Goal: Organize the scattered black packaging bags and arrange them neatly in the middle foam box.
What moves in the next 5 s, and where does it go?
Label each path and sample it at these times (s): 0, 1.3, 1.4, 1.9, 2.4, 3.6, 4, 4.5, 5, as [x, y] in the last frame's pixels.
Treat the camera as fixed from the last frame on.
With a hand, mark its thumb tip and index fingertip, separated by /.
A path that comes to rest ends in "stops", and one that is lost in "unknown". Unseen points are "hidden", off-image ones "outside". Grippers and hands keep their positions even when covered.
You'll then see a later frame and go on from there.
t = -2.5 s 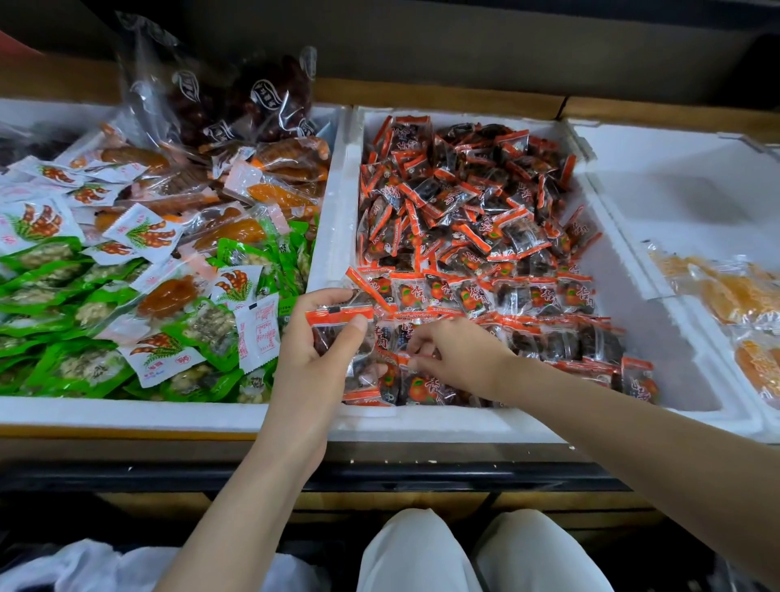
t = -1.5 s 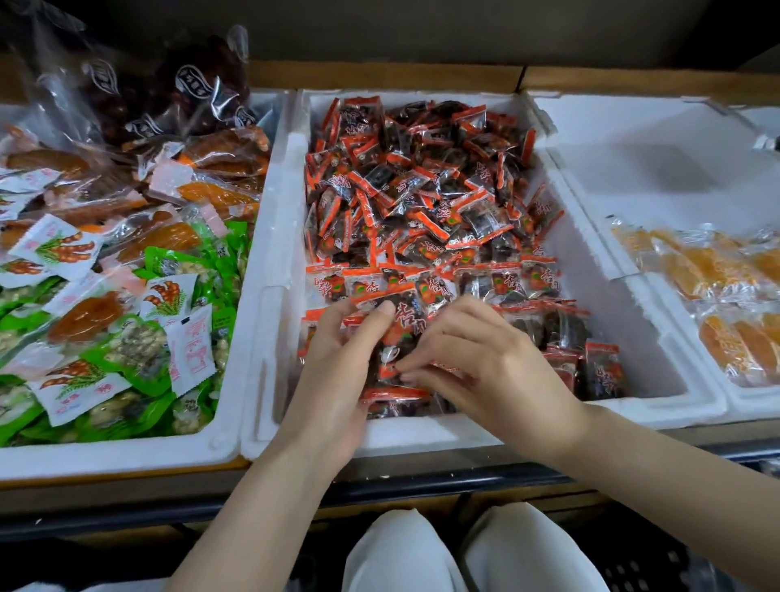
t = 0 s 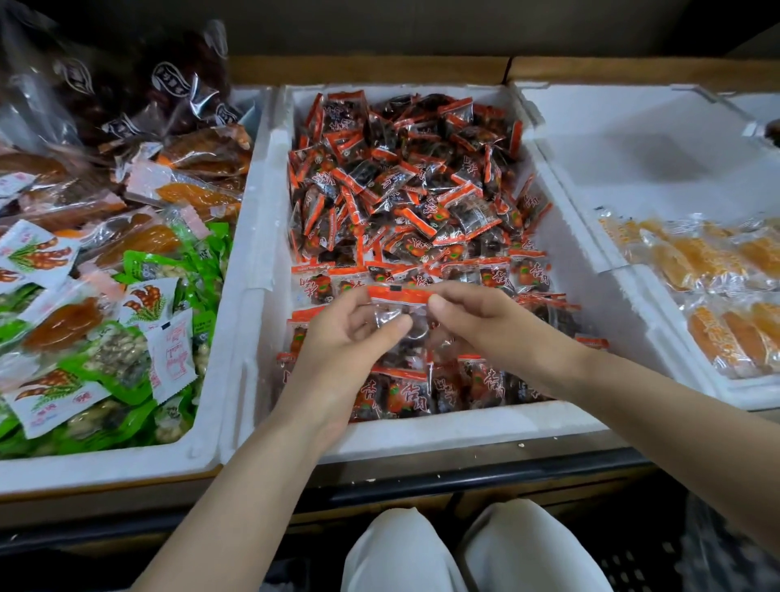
black snack packet with orange edges: [400, 325] [483, 330] [480, 340] [447, 380] [441, 378] stops
black snack packet with orange edges: hidden hidden [440, 336] [401, 389] [394, 391] stops
bunch of black and orange snack packets: hidden hidden hidden hidden hidden [380, 238] [377, 239] [350, 220] [306, 208]
left hand: [412, 319]/[409, 290] [469, 320]/[469, 286] [434, 356]/[441, 324] [406, 355]/[416, 339] [394, 272]/[385, 250] [386, 224]/[374, 216] [392, 221]/[375, 220] [387, 208]/[371, 208] [339, 183]/[301, 198]
right hand: [421, 311]/[407, 317] [471, 325]/[462, 323] [466, 328]/[467, 340] [438, 364]/[435, 360] [431, 280]/[433, 249] [427, 240]/[423, 213] [462, 213]/[475, 206] [406, 260]/[375, 224] [387, 255]/[371, 223]

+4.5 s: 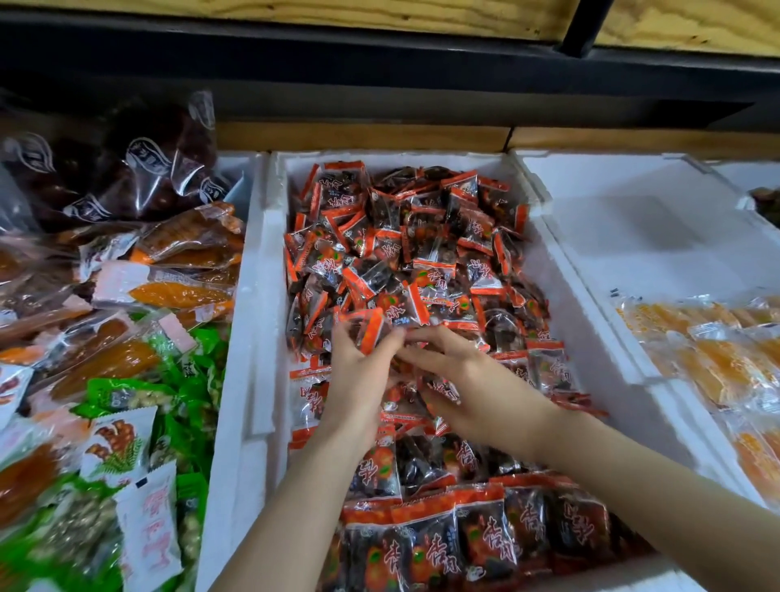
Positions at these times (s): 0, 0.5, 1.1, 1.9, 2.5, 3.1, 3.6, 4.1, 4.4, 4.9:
bunch of black and orange snack packets: [362, 332] [310, 319] [340, 318] [351, 327] [342, 348] [331, 467] [298, 544] [156, 517] [137, 523] [208, 531]
black snack packet with orange edges: hidden [402, 355] [442, 327] [387, 324] [379, 341] [385, 459] [350, 509] [348, 425] [321, 445] hidden
black snack packet with orange edges: [435, 280] [435, 280] [435, 280] [428, 284] [496, 457] [555, 538] hidden hidden hidden hidden
left hand: [405, 322]/[384, 316] [353, 300]/[302, 298] [368, 314]/[338, 296] [392, 318]/[358, 307] [390, 338]/[338, 316] [415, 471]/[349, 415] [375, 551]/[327, 468] [213, 522]/[163, 480] [197, 527]/[151, 484] [235, 526]/[224, 477]
right hand: [427, 382]/[392, 340] [399, 358]/[379, 319] [441, 306]/[435, 305] [421, 289]/[447, 274] [487, 461]/[488, 431] [533, 506]/[513, 452] [363, 522]/[374, 529] [344, 427]/[368, 395] [318, 451]/[341, 409] outside/[247, 572]

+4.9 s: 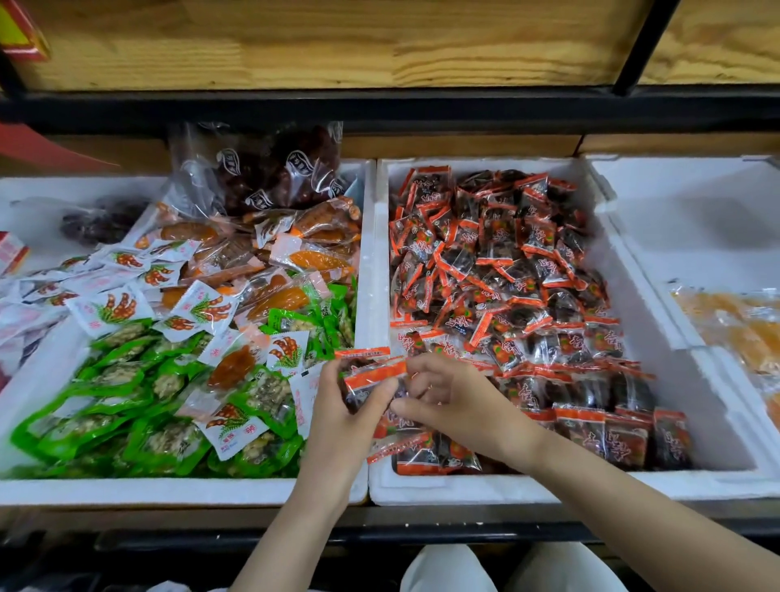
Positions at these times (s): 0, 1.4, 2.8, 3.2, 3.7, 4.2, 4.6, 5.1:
bunch of black and orange snack packets: [372, 377] [472, 381] [458, 383] stops
black snack packet with orange edges: hidden [507, 345] [493, 387] [501, 373] stops
bunch of black and orange snack packets: hidden hidden hidden hidden hidden [487, 290] [467, 305] [447, 300]
left hand: [392, 369]/[376, 354] [475, 371]/[476, 337] [465, 392]/[470, 343] [464, 394]/[470, 345] [475, 331]/[484, 297] [488, 280]/[478, 282] [476, 276]/[478, 286] [466, 271]/[443, 282]
right hand: [390, 405]/[398, 395] [506, 340]/[507, 341] [492, 399]/[494, 386] [496, 376]/[517, 374] [528, 336]/[534, 298] [538, 292]/[539, 281] [519, 292]/[519, 306] [496, 344]/[493, 313]

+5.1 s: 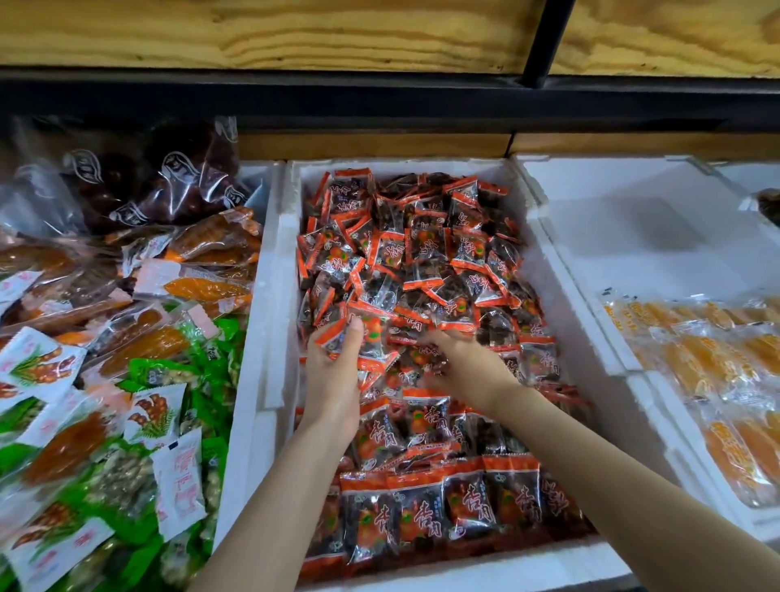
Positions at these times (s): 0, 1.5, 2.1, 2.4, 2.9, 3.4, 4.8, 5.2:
bunch of black and orange snack packets: [353, 338] [342, 335] [337, 336] [332, 334] [343, 338] [347, 337] [393, 361] [447, 410]
black snack packet with orange edges: hidden hidden hidden hidden [375, 315] [385, 343] [455, 374] [525, 444]
left hand: [369, 306]/[354, 312] [349, 310]/[323, 300] [346, 310]/[322, 302] [339, 312]/[323, 305] [344, 299]/[326, 316] [383, 332]/[353, 322] [438, 351]/[400, 339] [483, 413]/[456, 379]
right hand: [421, 379]/[419, 341] [433, 346]/[426, 342] [396, 339]/[388, 296] [368, 352]/[360, 294] [378, 338]/[377, 297] [406, 361]/[408, 314] [441, 375]/[457, 383] [490, 453]/[492, 423]

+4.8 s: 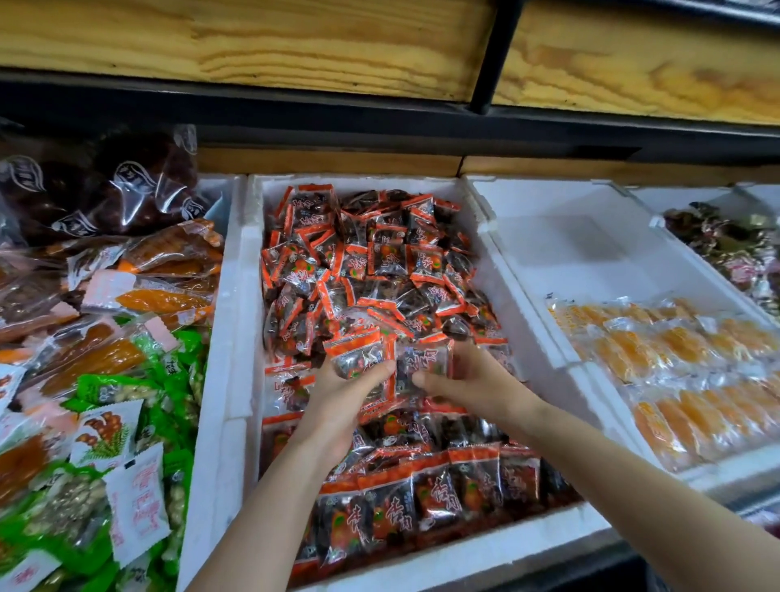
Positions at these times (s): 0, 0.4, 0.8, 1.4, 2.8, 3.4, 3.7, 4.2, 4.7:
bunch of black and orange snack packets: [362, 364] [416, 408] [406, 394] [410, 398] [418, 399] [422, 398] [433, 402] [433, 418] [404, 385]
black snack packet with orange edges: [423, 367] [484, 424] [564, 445] [564, 468] [567, 477] stops
black snack packet with orange edges: hidden hidden hidden hidden [512, 383] [522, 406] hidden hidden hidden
black snack packet with orange edges: hidden hidden hidden hidden hidden hidden hidden [463, 385] [487, 411]
left hand: [406, 351]/[368, 344] [449, 407]/[423, 378] [446, 399]/[428, 381] [455, 404]/[433, 388] [460, 401]/[431, 382] [458, 394]/[442, 379] [460, 397]/[465, 387] [460, 413]/[452, 385] [412, 369]/[381, 359]
right hand: [410, 373]/[424, 380] [457, 442]/[458, 416] [557, 439]/[559, 423] [557, 427]/[530, 392] [510, 376]/[510, 365] [535, 391]/[501, 359] [453, 394]/[448, 384] [467, 384]/[473, 388] [483, 392]/[481, 386]

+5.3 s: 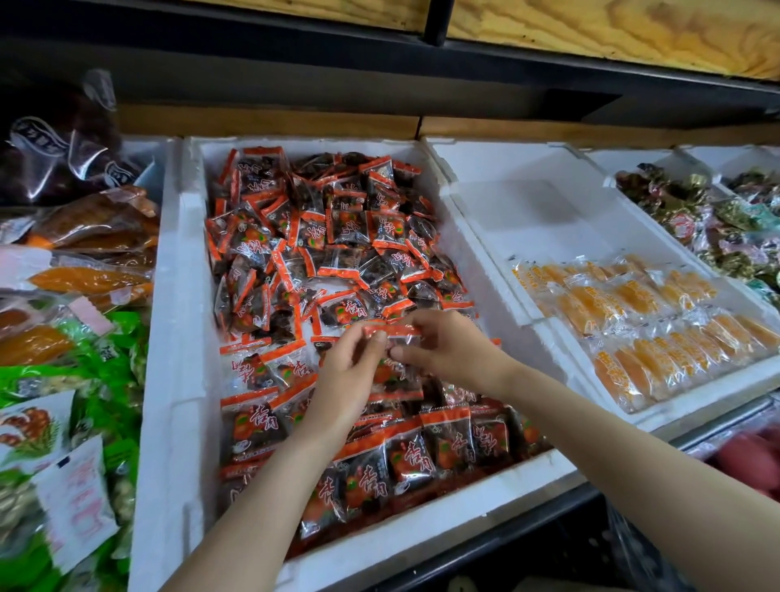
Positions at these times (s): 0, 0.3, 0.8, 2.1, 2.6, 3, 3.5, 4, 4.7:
bunch of black and orange snack packets: [390, 354] [413, 376] [415, 379] [415, 379] hidden hidden hidden hidden hidden
black snack packet with orange edges: hidden hidden hidden [369, 323] [486, 447] outside outside hidden [146, 322]
black snack packet with orange edges: hidden hidden hidden [431, 301] [527, 426] outside outside outside [275, 334]
left hand: [384, 332]/[392, 331] [390, 381]/[383, 340] [376, 367]/[373, 331] [408, 338]/[370, 302] [555, 461]/[509, 407] outside outside unknown
right hand: [392, 341]/[396, 334] [411, 357]/[414, 362] [412, 342]/[402, 314] [451, 321]/[453, 315] [570, 508]/[557, 512] outside outside [778, 560]/[759, 463] [268, 334]/[282, 305]

